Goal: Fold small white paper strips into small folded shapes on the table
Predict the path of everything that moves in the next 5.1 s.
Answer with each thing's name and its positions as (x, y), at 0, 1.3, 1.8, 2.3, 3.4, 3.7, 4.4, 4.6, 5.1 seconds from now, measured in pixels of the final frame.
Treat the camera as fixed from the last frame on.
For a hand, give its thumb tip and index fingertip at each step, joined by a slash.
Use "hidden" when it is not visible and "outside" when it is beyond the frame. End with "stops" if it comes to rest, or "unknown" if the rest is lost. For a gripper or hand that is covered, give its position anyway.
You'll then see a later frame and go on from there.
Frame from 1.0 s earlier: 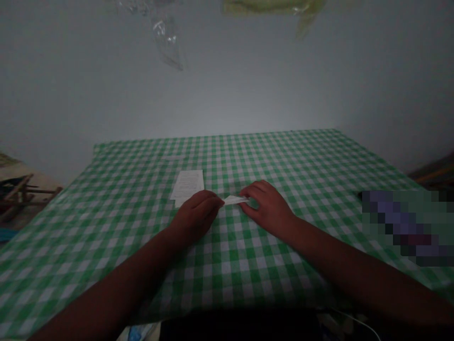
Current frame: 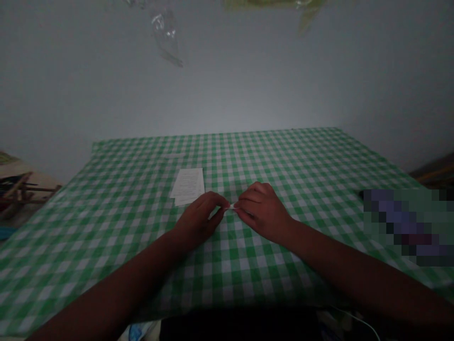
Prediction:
small folded white paper: (231, 207) (232, 198) (233, 197) (232, 199) (230, 200) (231, 201) (230, 204) stops
left hand: (224, 209)/(227, 207) (215, 213)/(225, 211) (216, 212)/(224, 211) (215, 209)/(223, 208) (215, 205)/(214, 203) (216, 205)/(215, 203) (216, 204)/(216, 205) stops
right hand: (235, 210)/(238, 211) (241, 203)/(246, 201) (244, 198)/(244, 200) (242, 201)/(241, 200) (246, 204)/(240, 207) (247, 203)/(242, 206) (244, 208)/(241, 212) (245, 208)/(242, 212) (247, 207)/(240, 211)

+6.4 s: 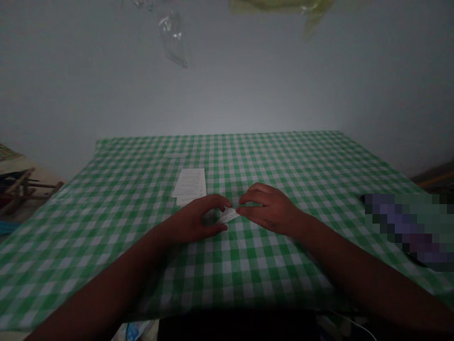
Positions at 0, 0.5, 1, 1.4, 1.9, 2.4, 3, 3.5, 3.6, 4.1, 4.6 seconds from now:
small folded white paper: (228, 215) (230, 199) (233, 200) (236, 198) (240, 200) (239, 202) (239, 204) stops
left hand: (224, 227)/(231, 209) (228, 215)/(226, 194) (232, 214)/(229, 194) (230, 210)/(230, 193) (227, 208)/(230, 195) (228, 210)/(231, 202) (227, 210)/(231, 209) (228, 210)/(230, 209) (228, 211)/(229, 210) (228, 209)/(226, 212) (230, 208)/(226, 214)
right hand: (244, 213)/(240, 215) (238, 207)/(242, 193) (236, 208)/(240, 209) (239, 206)/(240, 205) (243, 200)/(240, 199) (242, 203)/(240, 202) (242, 205)/(239, 203) (240, 233)/(234, 184) (239, 228)/(232, 188) (240, 209)/(237, 196) (240, 205)/(240, 196)

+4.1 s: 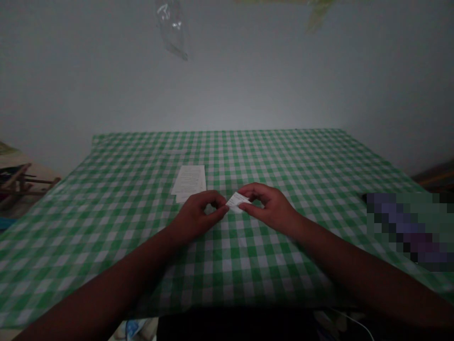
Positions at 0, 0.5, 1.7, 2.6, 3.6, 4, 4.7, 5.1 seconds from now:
small folded white paper: (237, 201) (236, 202) (237, 212) stops
left hand: (229, 207)/(226, 210) (231, 206)/(226, 212) (230, 213)/(234, 206) (231, 215)/(235, 212) (230, 215)/(239, 213) (234, 216)/(239, 213) (233, 214)/(237, 213) (228, 215)/(238, 211)
right hand: (240, 207)/(237, 194) (240, 203)/(240, 194) (240, 207)/(238, 207) (241, 219)/(238, 208) (244, 203)/(245, 204) (244, 206)/(239, 208) (237, 220)/(240, 208) (242, 221)/(240, 208)

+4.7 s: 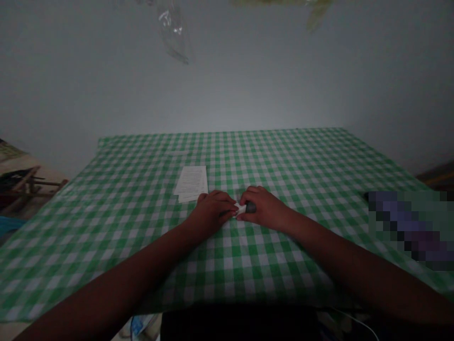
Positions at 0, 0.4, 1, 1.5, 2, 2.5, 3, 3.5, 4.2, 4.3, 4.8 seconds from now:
left hand: (234, 214)/(238, 212) (230, 214)/(239, 211) (232, 209)/(238, 207) (221, 221)/(239, 218) (219, 227)/(237, 219) (221, 227)/(235, 221) (227, 224)/(232, 221) (225, 211)/(233, 210) (231, 220)/(235, 212) (230, 220)/(236, 213) (229, 220)/(233, 217)
right hand: (239, 220)/(241, 207) (243, 221)/(241, 207) (239, 218)/(239, 207) (240, 218)/(239, 208) (239, 209)/(240, 206) (240, 204)/(244, 204) (244, 205)/(242, 204) (241, 210)/(240, 210) (240, 221)/(237, 215) (240, 223)/(237, 216) (237, 217)/(237, 219)

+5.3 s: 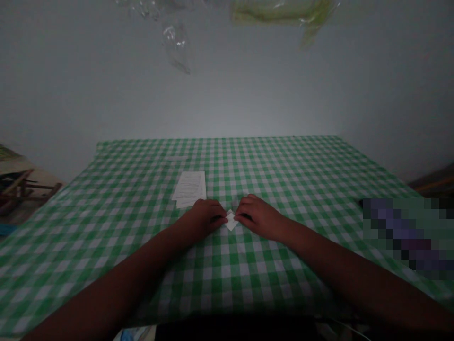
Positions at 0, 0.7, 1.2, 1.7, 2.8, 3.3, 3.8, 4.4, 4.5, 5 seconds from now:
small folded white paper: (231, 221) (231, 218) (231, 217) (228, 215) (231, 212) stops
left hand: (227, 220)/(227, 221) (226, 214)/(221, 215) (225, 213)/(222, 212) (225, 215)/(225, 216) (211, 221)/(225, 214) (208, 223)/(226, 215) (209, 220)/(225, 214) (207, 221)/(224, 215) stops
right hand: (235, 219)/(235, 221) (232, 212)/(240, 214) (232, 210)/(238, 212) (232, 222)/(228, 218) (241, 223)/(228, 214) stops

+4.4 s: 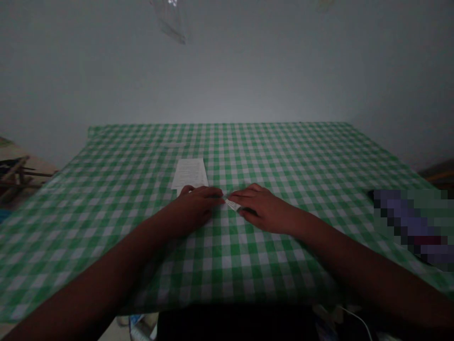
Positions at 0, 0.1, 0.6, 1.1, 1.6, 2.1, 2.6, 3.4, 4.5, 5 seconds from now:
left hand: (207, 211)/(225, 205) (207, 211)/(225, 205) (205, 212)/(226, 206) (206, 210)/(226, 205) (217, 207)/(229, 205) (211, 212)/(228, 205) (209, 213)/(228, 205) (209, 213)/(229, 205) (228, 204)/(231, 198) (229, 206)/(233, 201)
right hand: (242, 212)/(225, 202) (242, 213)/(227, 202) (242, 213)/(227, 204) (242, 212)/(227, 205) (242, 213)/(227, 206) (234, 201)/(231, 203) (232, 218)/(231, 202) (233, 211)/(232, 202) (235, 210)/(234, 200) (239, 210)/(236, 203)

